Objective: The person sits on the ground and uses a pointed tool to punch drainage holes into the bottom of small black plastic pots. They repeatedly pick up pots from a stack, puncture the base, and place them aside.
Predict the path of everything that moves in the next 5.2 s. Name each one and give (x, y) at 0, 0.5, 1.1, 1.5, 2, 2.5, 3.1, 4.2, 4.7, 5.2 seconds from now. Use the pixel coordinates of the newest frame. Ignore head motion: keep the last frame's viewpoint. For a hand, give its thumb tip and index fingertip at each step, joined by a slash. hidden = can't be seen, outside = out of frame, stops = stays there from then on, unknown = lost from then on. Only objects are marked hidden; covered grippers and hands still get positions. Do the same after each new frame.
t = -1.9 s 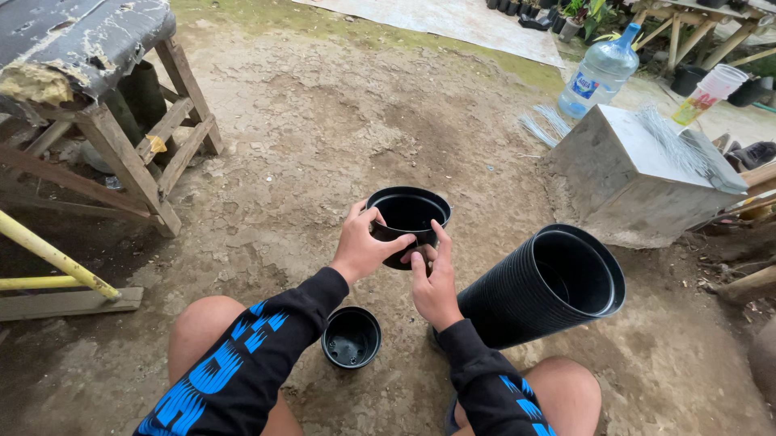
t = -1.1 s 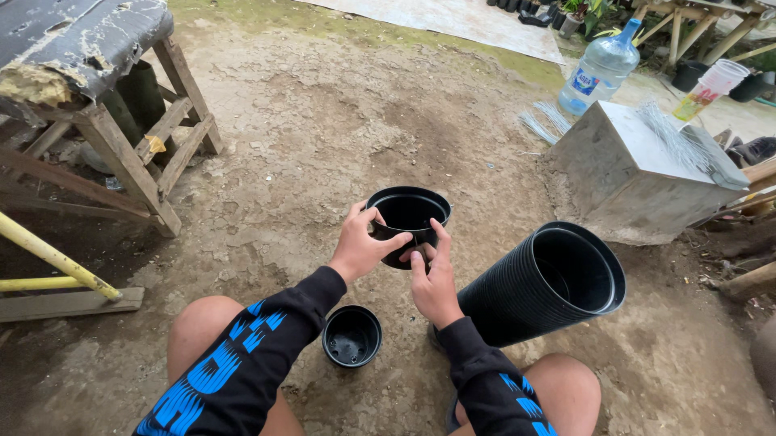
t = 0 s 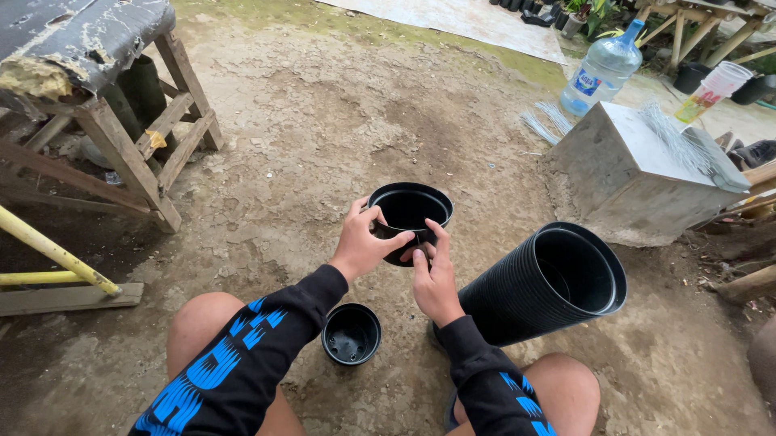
black plastic pot: (410, 219) (410, 198) (411, 200) (410, 190) (407, 198) (603, 243) (578, 270) stops
pointed punching tool: (423, 249) (421, 248) (424, 250) (422, 245) (416, 248) (412, 285) (407, 327) (397, 328) stops
left hand: (407, 237)/(380, 227) (410, 238)/(388, 234) (415, 247)/(396, 246) (411, 237)/(390, 229) (409, 235)/(385, 225) (563, 298)/(539, 268) (379, 342)/(364, 330) (370, 367)/(363, 366) (368, 360)/(362, 364) (363, 368)/(366, 365)
right hand: (418, 253)/(429, 220) (422, 253)/(426, 233) (420, 248)/(429, 238) (418, 244)/(428, 237) (419, 245)/(413, 257) (387, 328)/(379, 311) (406, 336)/(417, 323) (397, 336)/(409, 325) stops

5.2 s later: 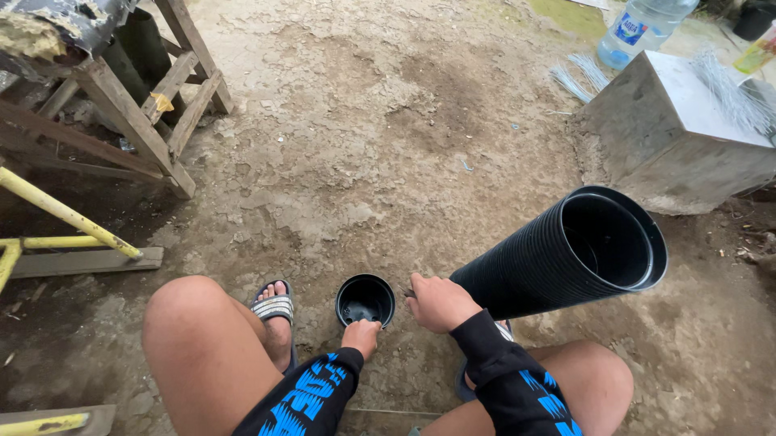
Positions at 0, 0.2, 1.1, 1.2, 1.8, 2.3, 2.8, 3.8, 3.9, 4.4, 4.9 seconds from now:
black plastic pot: (365, 302) (366, 303) (368, 302) (369, 302) (400, 280) (409, 241) (408, 222) (408, 196) (407, 183) (414, 168) (404, 164)
pointed punching tool: (409, 293) (409, 292) (409, 292) (409, 292) (432, 248) (450, 226) (426, 217) stops
left hand: (377, 328)/(380, 326) (388, 330)/(383, 329) (387, 328)/(378, 331) (389, 327)/(382, 330) (415, 256)/(415, 253) (414, 220)/(412, 216) (415, 201)/(414, 198) (414, 209)/(412, 204) (415, 209)/(414, 206) (423, 219)/(416, 219) (418, 207)/(411, 206)
right hand: (409, 300)/(422, 291) (409, 300)/(421, 290) (409, 301)/(422, 291) (410, 302)/(422, 291) (428, 250)/(433, 238) (436, 221)/(440, 201) (428, 218)/(437, 189) (425, 218)/(430, 195) (424, 219)/(429, 199) (429, 217)/(433, 208) (432, 212)/(431, 217)

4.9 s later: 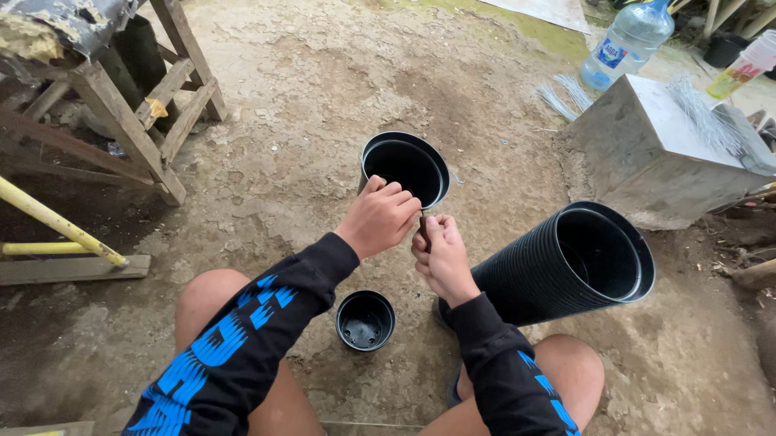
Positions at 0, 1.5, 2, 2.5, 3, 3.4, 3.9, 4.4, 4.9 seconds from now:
black plastic pot: (404, 173) (415, 224) (415, 223) (398, 201) (409, 205) (397, 207) (405, 217) stops
pointed punching tool: (424, 230) (456, 233) (460, 241) (437, 242) (447, 238) (434, 247) (428, 239) stops
left hand: (416, 214)/(409, 214) (369, 196)/(382, 187) (375, 205)/(378, 200) (413, 243)/(410, 234) (403, 233)/(400, 229) (409, 229)/(404, 225) stops
right hand: (429, 220)/(428, 225) (445, 229)/(443, 225) (459, 225)/(461, 203) (426, 235)/(424, 228) (435, 231)/(434, 226) (438, 234)/(436, 211) (423, 236)/(432, 208) stops

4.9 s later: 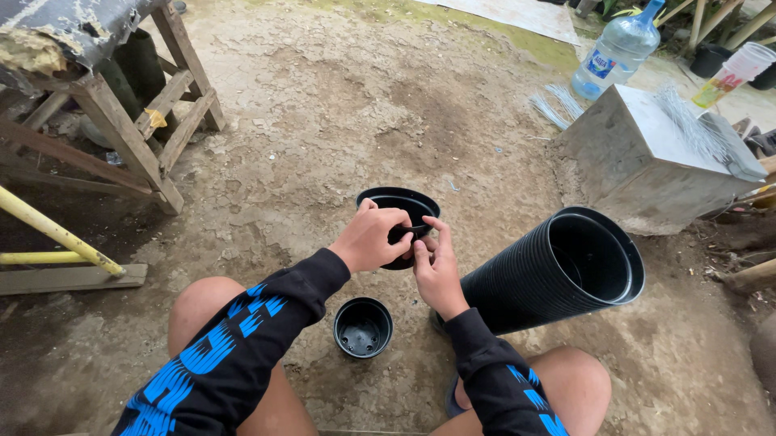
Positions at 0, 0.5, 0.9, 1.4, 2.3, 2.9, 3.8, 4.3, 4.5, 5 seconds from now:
black plastic pot: (399, 224) (398, 225) (398, 225) (398, 220) (407, 196) (394, 193) (405, 239) (408, 223) (394, 199) (417, 200)
pointed punching tool: (421, 246) (419, 246) (420, 246) (420, 246) (427, 246) (422, 250) (434, 253) (450, 246) (444, 252) (437, 250)
left hand: (409, 239)/(403, 233) (409, 238)/(402, 232) (409, 237)/(402, 232) (409, 239)/(403, 234) (417, 243)/(411, 240) (406, 226)/(400, 225) (391, 217)/(394, 213) (365, 212)/(370, 203) (390, 226)/(393, 221) (413, 239)/(414, 238)
right hand: (416, 244)/(423, 219) (415, 244)/(421, 219) (416, 244)/(421, 219) (415, 245)/(421, 225) (421, 242)/(429, 229) (413, 246)/(427, 241) (419, 248)/(419, 244) (438, 241)/(435, 228) (428, 240)/(435, 219) (423, 238)/(423, 232)

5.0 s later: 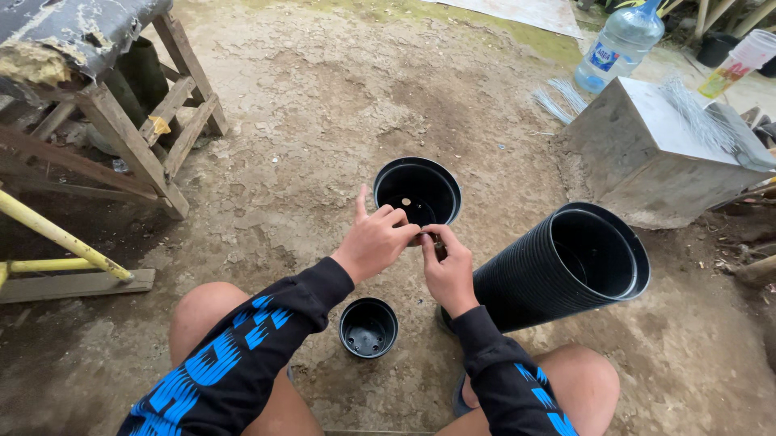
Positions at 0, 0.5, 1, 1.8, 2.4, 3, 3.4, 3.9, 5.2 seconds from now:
black plastic pot: (416, 199) (415, 203) (413, 204) (410, 210) (411, 212) (407, 225) (408, 223) (408, 223) (412, 186)
pointed punching tool: (438, 248) (437, 249) (435, 250) (433, 248) (434, 249) (422, 239) stops
left hand: (413, 238)/(414, 237) (413, 241)/(413, 235) (412, 241)/(407, 237) (411, 238)/(406, 235) (413, 240)/(406, 235) (409, 226)/(402, 222) (410, 226)/(403, 223) (410, 228)/(403, 223) (413, 231)/(411, 229)
right hand: (423, 236)/(423, 230) (423, 238)/(421, 236) (420, 239)/(419, 239) (420, 239)/(419, 234) (422, 239)/(419, 235) (421, 241)/(434, 210) (419, 243)/(432, 210) (419, 243)/(433, 210) (420, 235)/(426, 222)

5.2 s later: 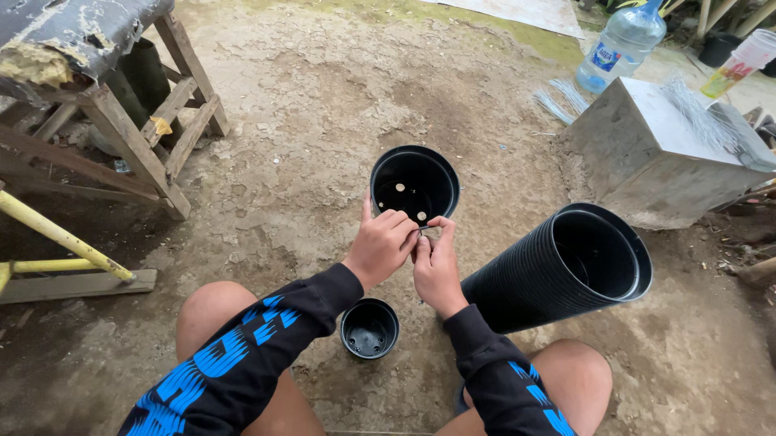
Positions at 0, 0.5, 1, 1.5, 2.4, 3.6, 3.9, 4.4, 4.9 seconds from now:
black plastic pot: (413, 189) (416, 188) (402, 184) (417, 180) (596, 246) stops
black plastic pot: (369, 328) (369, 328) (369, 328) (369, 328) (369, 328) (360, 315) (361, 319) (367, 327) (371, 334)
pointed punching tool: (422, 239) (425, 237) (418, 247) (427, 233) (400, 314) (412, 299) stops
left hand: (415, 233)/(413, 232) (417, 234)/(415, 231) (407, 223)/(404, 221) (420, 218)/(417, 212) (479, 225)/(484, 201) (379, 328)/(373, 331) (381, 326)/(374, 330) (393, 359)/(384, 353) (389, 364)/(388, 360)
right hand: (422, 238)/(428, 225) (422, 234)/(429, 221) (422, 238)/(408, 246) (422, 244)/(436, 249) (411, 323)/(413, 321) (415, 307)/(427, 300) stops

